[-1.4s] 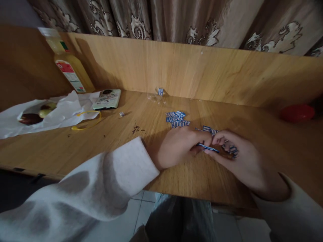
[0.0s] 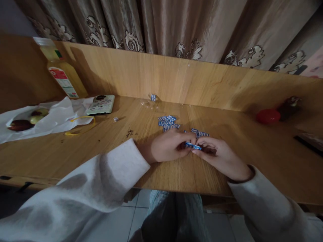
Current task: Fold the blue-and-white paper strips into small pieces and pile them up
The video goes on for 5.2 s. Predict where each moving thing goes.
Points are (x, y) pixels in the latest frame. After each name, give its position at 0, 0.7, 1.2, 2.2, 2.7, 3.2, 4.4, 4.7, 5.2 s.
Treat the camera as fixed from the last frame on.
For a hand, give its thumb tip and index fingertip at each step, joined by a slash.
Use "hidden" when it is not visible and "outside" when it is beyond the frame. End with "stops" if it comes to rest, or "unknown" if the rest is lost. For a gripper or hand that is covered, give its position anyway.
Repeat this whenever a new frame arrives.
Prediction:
blue-and-white paper strip: hidden hidden hidden hidden hidden hidden (202, 133) (202, 133) (194, 138)
left hand: (190, 150)/(194, 149) (186, 148)/(192, 150) (186, 148)/(190, 150) (185, 143)/(190, 141) (186, 143)/(193, 143) (186, 143)/(194, 145) (188, 143)/(191, 146) (194, 144)/(199, 145) (189, 142)/(194, 138)
right hand: (193, 152)/(193, 149) (205, 133)/(202, 132) (198, 132)/(197, 132) (193, 142)/(188, 142) (196, 145)/(195, 147) (194, 146)/(192, 146) (203, 136)/(206, 130) (203, 138)/(202, 133) (200, 143)/(195, 141)

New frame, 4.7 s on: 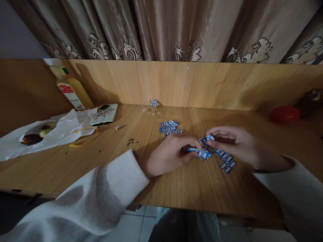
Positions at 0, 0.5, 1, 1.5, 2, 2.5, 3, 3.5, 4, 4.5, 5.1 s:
blue-and-white paper strip: (207, 140) (198, 146) hidden hidden hidden hidden hidden hidden hidden hidden hidden
blue-and-white paper strip: hidden hidden hidden (215, 144) (219, 145) (220, 146) (218, 149) (207, 153) (204, 155) hidden hidden
left hand: (198, 153)/(204, 153) (192, 150)/(198, 145) (191, 152)/(198, 152) (192, 153)/(198, 152) (191, 153)/(197, 153) (191, 153)/(197, 153) (193, 156)/(198, 155) (201, 159)/(203, 158) (200, 162)/(201, 163) (194, 159)/(202, 157) (194, 159)/(208, 153)
right hand: (208, 145)/(206, 139) (205, 151)/(199, 149) (201, 152)/(198, 154) (209, 147)/(206, 146) (215, 150)/(214, 144) (223, 145)/(225, 146) (221, 150)/(221, 150) (208, 156)/(212, 156) (206, 161)/(210, 160) (202, 162)/(201, 157) (204, 163)/(207, 161)

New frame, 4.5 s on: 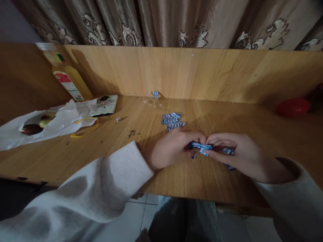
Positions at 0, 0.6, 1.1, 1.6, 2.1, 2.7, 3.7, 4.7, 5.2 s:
blue-and-white paper strip: (228, 151) (228, 151) (228, 151) (236, 138) (229, 138) (202, 146) hidden hidden hidden
blue-and-white paper strip: (233, 153) (233, 153) (233, 153) (233, 153) (233, 153) hidden (228, 149) (236, 145) (210, 147)
left hand: (197, 150)/(205, 149) (197, 151)/(211, 145) (197, 150)/(202, 151) (197, 151)/(202, 151) (199, 152)/(204, 151) (196, 146)/(203, 141) (194, 146)/(199, 147) (195, 147)/(199, 148) (201, 154)/(205, 155)
right hand: (205, 153)/(204, 149) (207, 154)/(210, 152) (230, 153)/(224, 146) (240, 141)/(245, 140) (231, 140)/(233, 136) (208, 144)/(201, 142) (230, 154)/(228, 151) (241, 144)/(246, 148) (210, 150)/(212, 149)

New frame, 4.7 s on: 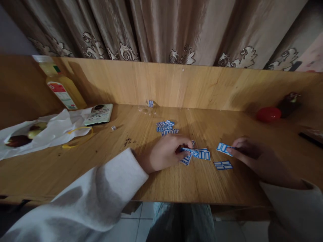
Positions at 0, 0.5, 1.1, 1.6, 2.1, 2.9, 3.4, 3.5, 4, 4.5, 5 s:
stack of blue-and-white paper strips: (192, 152) (194, 158) (194, 152) (195, 155) (198, 157) (198, 157) (198, 157) (198, 158) (196, 157) stops
blue-and-white paper strip: (225, 149) (202, 152) hidden hidden hidden hidden hidden hidden hidden hidden hidden
left hand: (189, 153)/(192, 153) (194, 159)/(198, 159) (193, 158)/(197, 155) (193, 158)/(198, 162) (195, 157)/(198, 162) (196, 158)/(199, 161) (193, 158)/(201, 159) (191, 157)/(201, 158) (194, 158)/(198, 159) stops
right hand: (228, 149)/(233, 152) (202, 155)/(204, 154) (200, 159)/(197, 153) (200, 160)/(197, 155) (226, 164)/(219, 154) (226, 169)/(226, 165) (201, 153)/(200, 152) (200, 154)/(198, 154) (207, 163)/(203, 157) (206, 160)/(202, 158) (200, 164)/(198, 157)

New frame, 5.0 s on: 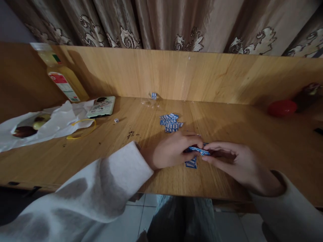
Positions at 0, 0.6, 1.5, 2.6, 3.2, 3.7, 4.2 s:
stack of blue-and-white paper strips: (199, 151) (194, 137) (199, 151) (201, 150) (200, 152) (199, 150) (198, 150)
blue-and-white paper strip: (207, 146) (207, 146) (222, 139) (206, 151) hidden hidden hidden
left hand: (197, 154)/(203, 154) (192, 138)/(194, 136) (197, 153)/(201, 152) (200, 153)/(200, 151) (201, 154)/(205, 154) (196, 152)/(200, 152) (197, 152)/(199, 152)
right hand: (205, 159)/(202, 151) (213, 151)/(210, 141) (222, 143)/(221, 141) (207, 156)/(204, 149) (208, 157)/(205, 152) (212, 154)/(209, 151) (213, 154)/(209, 152)

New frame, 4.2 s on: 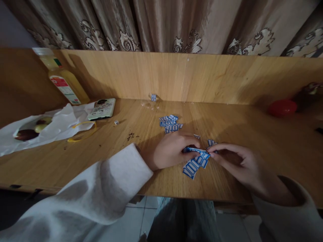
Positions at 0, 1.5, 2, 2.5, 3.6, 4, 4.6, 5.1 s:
stack of blue-and-white paper strips: (198, 152) (204, 154) (203, 156) (203, 157) (202, 156) (203, 157) (203, 156) (192, 139)
blue-and-white paper strip: (212, 143) (212, 143) (212, 143) (212, 143) (212, 143) (212, 143) (214, 151) (217, 157)
left hand: (197, 154)/(199, 153) (205, 158)/(208, 154) (202, 159)/(204, 154) (199, 156)/(204, 153) (193, 165)/(196, 158) (194, 166)/(192, 156) (200, 170)/(207, 155) (189, 142)/(191, 141)

